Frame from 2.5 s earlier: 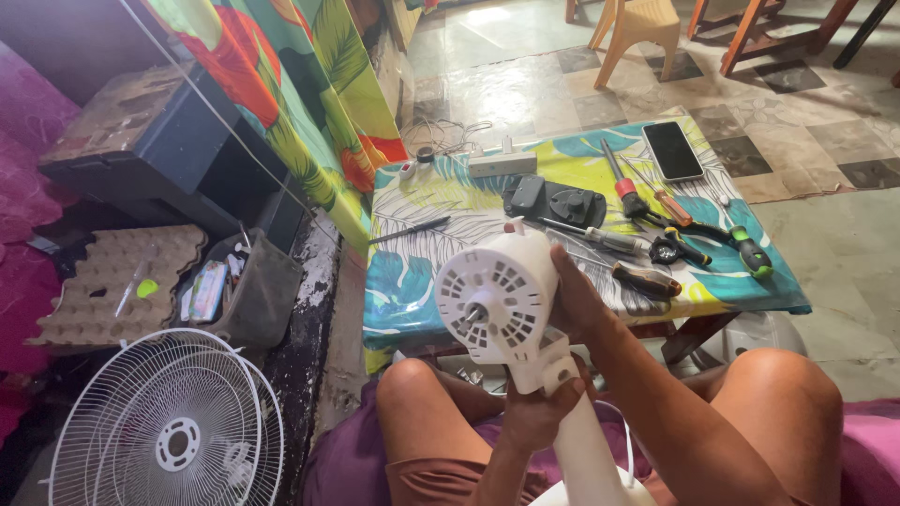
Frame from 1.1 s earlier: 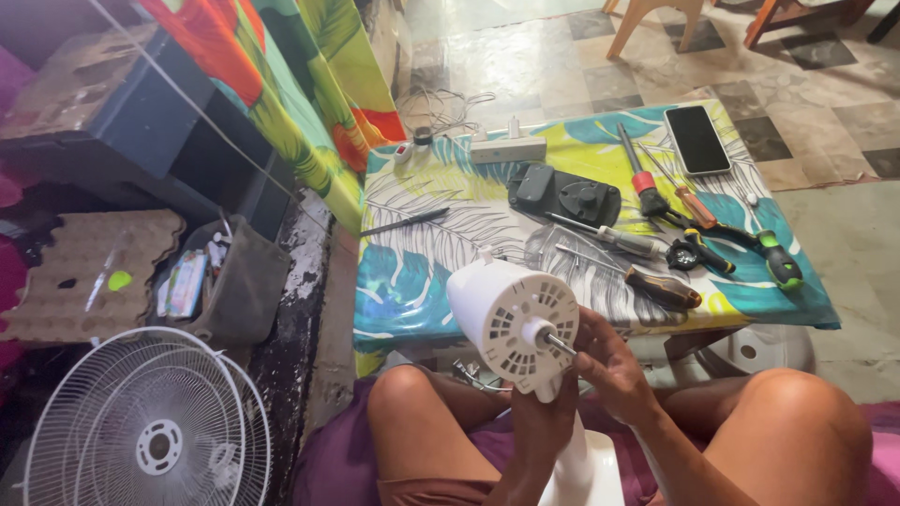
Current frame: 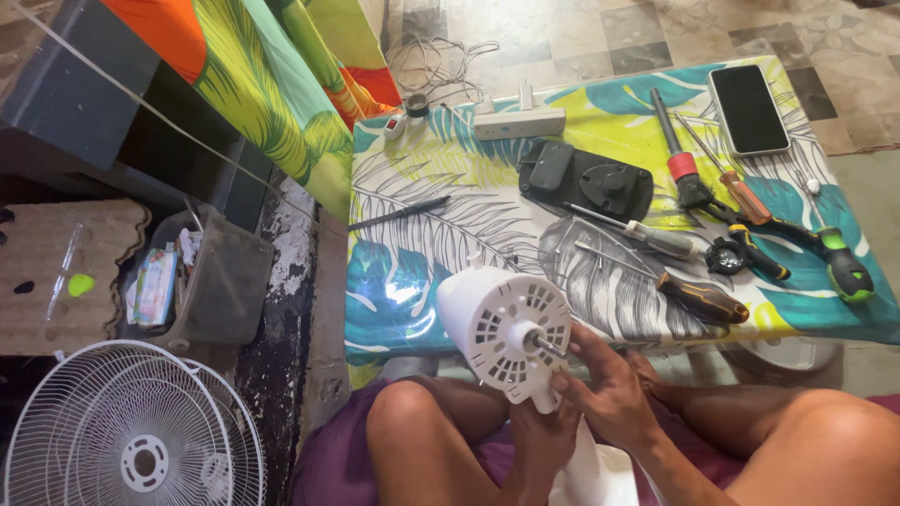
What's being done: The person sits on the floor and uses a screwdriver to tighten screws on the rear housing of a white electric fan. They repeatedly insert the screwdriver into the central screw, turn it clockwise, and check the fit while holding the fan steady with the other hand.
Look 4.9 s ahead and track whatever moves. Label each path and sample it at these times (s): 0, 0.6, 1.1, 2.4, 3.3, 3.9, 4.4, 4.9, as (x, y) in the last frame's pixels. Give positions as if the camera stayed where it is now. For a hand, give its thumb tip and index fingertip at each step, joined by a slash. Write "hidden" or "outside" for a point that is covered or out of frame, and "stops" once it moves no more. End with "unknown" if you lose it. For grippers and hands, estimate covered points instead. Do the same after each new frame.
white electric fan body: (517, 351) (471, 367) (491, 347) (467, 347) stops
grey-handled screwdriver: (637, 232) (637, 232) (637, 232) (637, 232) (628, 233) (669, 310) (675, 311) (680, 308)
small metal screw: (512, 260) (512, 260) (512, 260) (571, 358) (559, 310) (552, 282) (555, 281) (564, 280)
left hand: (576, 395)/(554, 362) (545, 401)/(510, 369) (556, 384)/(536, 367) (565, 379)/(559, 360) (553, 304)/(568, 303) (531, 288)/(546, 284) (535, 285)/(552, 281) (547, 281)/(560, 277)
right hand: (553, 380)/(557, 325) (530, 411)/(517, 362) (530, 267)/(523, 246) (579, 377)/(580, 347) (638, 258)/(644, 226) (702, 342)/(684, 298) (711, 351)/(688, 309) (712, 332)/(698, 300)

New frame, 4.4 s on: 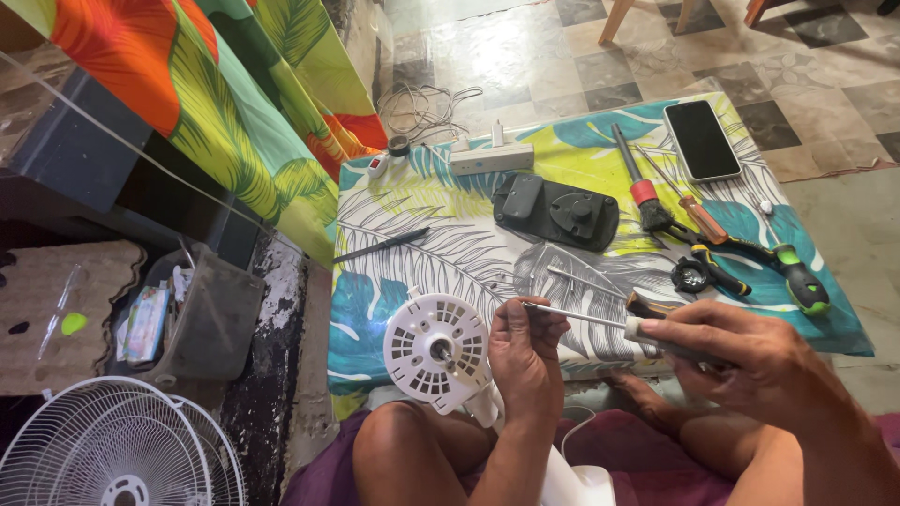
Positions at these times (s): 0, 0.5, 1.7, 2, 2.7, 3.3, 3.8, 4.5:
white electric fan body: (449, 368) (449, 368) (449, 368) (449, 368) (449, 368) (465, 371) stops
grey-handled screwdriver: (640, 329) (647, 326) (636, 315) (635, 314) (645, 311) (604, 327) (593, 336) (591, 334)
small metal screw: (530, 305) (538, 304) (507, 322) (506, 320) (523, 312) (487, 330) stops
left hand: (510, 309)/(527, 305) (520, 304)/(533, 301) (510, 331)/(512, 317) (528, 330)/(517, 315) (493, 413)/(436, 377) (494, 404)/(417, 312) (492, 404)/(415, 316) (491, 407)/(465, 337)
right hand: (677, 366)/(649, 326) (678, 348)/(662, 317) (698, 312)/(680, 295) (699, 314)/(682, 296) (708, 314)/(697, 300) (647, 333)/(646, 309) (629, 349)/(632, 322) (623, 352)/(628, 325)

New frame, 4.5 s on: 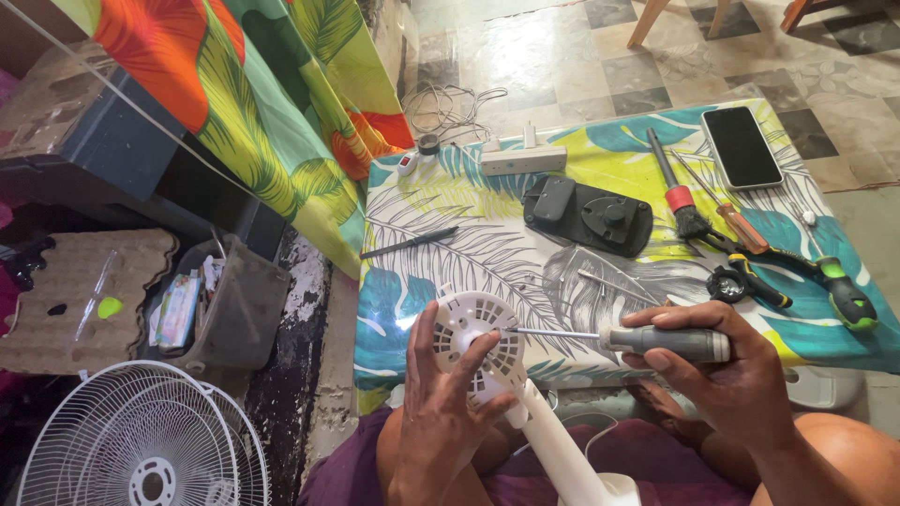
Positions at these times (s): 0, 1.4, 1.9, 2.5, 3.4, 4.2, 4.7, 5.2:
grey-handled screwdriver: (622, 337) (620, 339) (623, 340) (615, 339) (580, 364) (568, 350) (565, 356) (560, 357)
left hand: (516, 406)/(493, 335) (508, 412)/(488, 336) (501, 412)/(476, 311) (503, 409)/(476, 306) (502, 409)/(474, 305) (500, 411)/(474, 309) stops
right hand: (654, 356)/(661, 330) (651, 360)/(659, 328) (653, 361)/(660, 329) (642, 362)/(652, 329) (590, 403)/(600, 348) (578, 384)/(590, 336) (572, 388)/(578, 340) (570, 387)/(571, 323)

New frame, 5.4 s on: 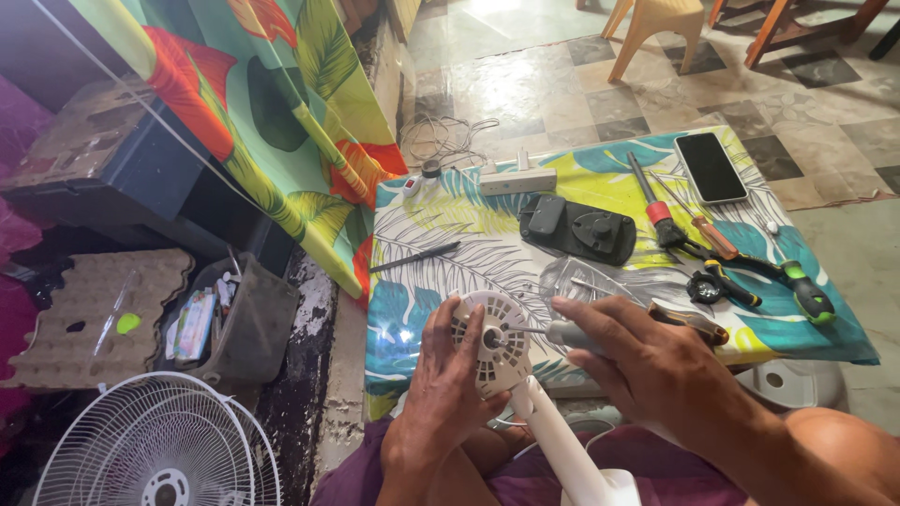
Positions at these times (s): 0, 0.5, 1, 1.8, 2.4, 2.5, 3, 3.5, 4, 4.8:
left hand: (505, 401)/(476, 306) (507, 400)/(478, 305) (506, 401)/(477, 306) (506, 401)/(478, 306) (506, 399)/(478, 304) (506, 399)/(479, 304) (507, 401)/(480, 307) (506, 402)/(487, 318) stops
right hand: (571, 361)/(566, 297) (574, 365)/(570, 308) (573, 371)/(564, 312) (578, 371)/(575, 324) (584, 365)/(579, 316) (588, 376)/(573, 334) (575, 368)/(564, 333) (569, 360)/(571, 310) (575, 350)/(578, 321) (577, 372)/(556, 341)

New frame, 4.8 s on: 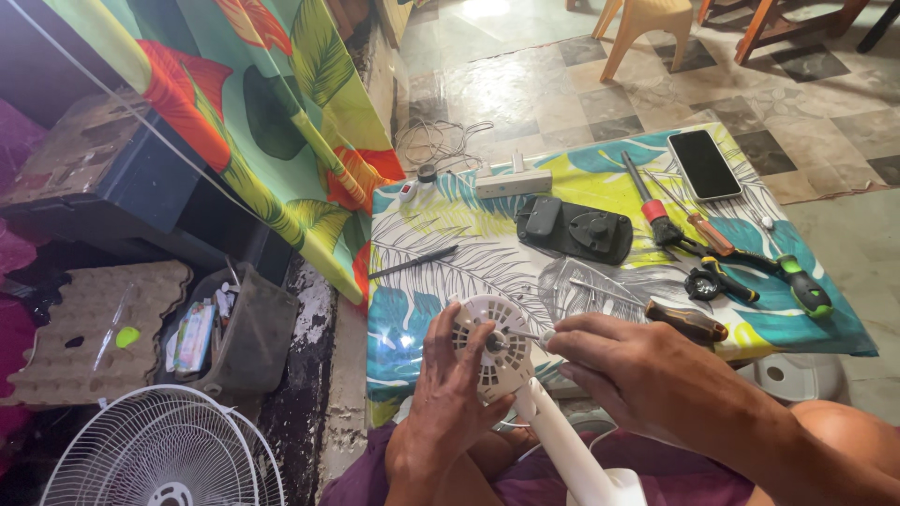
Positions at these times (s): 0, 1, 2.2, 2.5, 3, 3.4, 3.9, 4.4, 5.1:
white electric fan body: (503, 367) (505, 367) (496, 366) (497, 366) (513, 368) (516, 370) (511, 385) (535, 391) (564, 401)
grey-handled screwdriver: (551, 342) (565, 339) (580, 305) (580, 305) (580, 305) (580, 305) (580, 305) (580, 305) hidden
left hand: (509, 405)/(488, 321) (511, 404)/(490, 323) (469, 381)/(432, 331) (472, 382)/(433, 332) (468, 382)/(447, 357) (516, 388)/(496, 362) (463, 388)/(507, 360) (488, 398)/(537, 365) (499, 400)/(538, 358)
right hand: (576, 374)/(554, 343) (564, 352)/(572, 330) (547, 373)/(553, 323) (515, 432)/(533, 353) (533, 430)/(548, 365) (537, 428)/(552, 362) (570, 431)/(552, 383) (549, 344)/(517, 291) (516, 364)/(497, 351)

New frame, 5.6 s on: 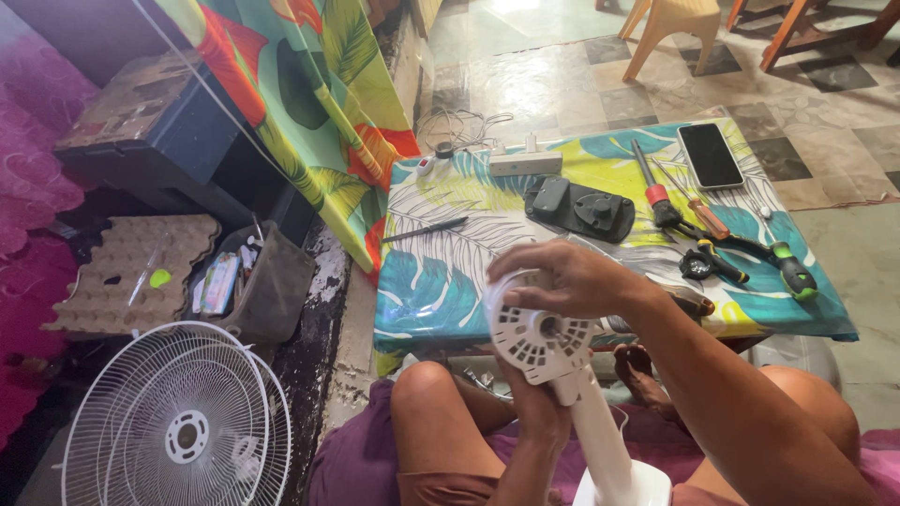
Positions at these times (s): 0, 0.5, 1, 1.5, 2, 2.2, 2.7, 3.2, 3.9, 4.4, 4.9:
white electric fan body: (548, 344) (456, 352) (477, 336) (478, 343) (470, 345) (472, 339) (481, 330) (475, 322) stops
grey-handled screwdriver: hidden (579, 272) (598, 270) (588, 278) (549, 256) (537, 251) (552, 250) (581, 284) (598, 320) (567, 367) (551, 360)
left hand: (490, 355)/(538, 322) (429, 350)/(459, 333) (488, 349)/(496, 343) (439, 368)/(485, 333) (437, 369)/(469, 334) (441, 364)/(476, 330) (447, 353)/(486, 324) (445, 353)/(484, 322) (475, 382)/(477, 358) (533, 383)/(532, 380) (442, 341)/(454, 333)
right hand: (511, 299)/(497, 282) (578, 292)/(588, 261) (603, 282)/(606, 267) (585, 291)/(591, 268) (539, 260)/(544, 253) (526, 257)/(537, 254) (536, 260)/(548, 258) (556, 294)/(562, 294) (565, 336)/(565, 333) (545, 382)/(540, 384) (568, 391)/(547, 342)

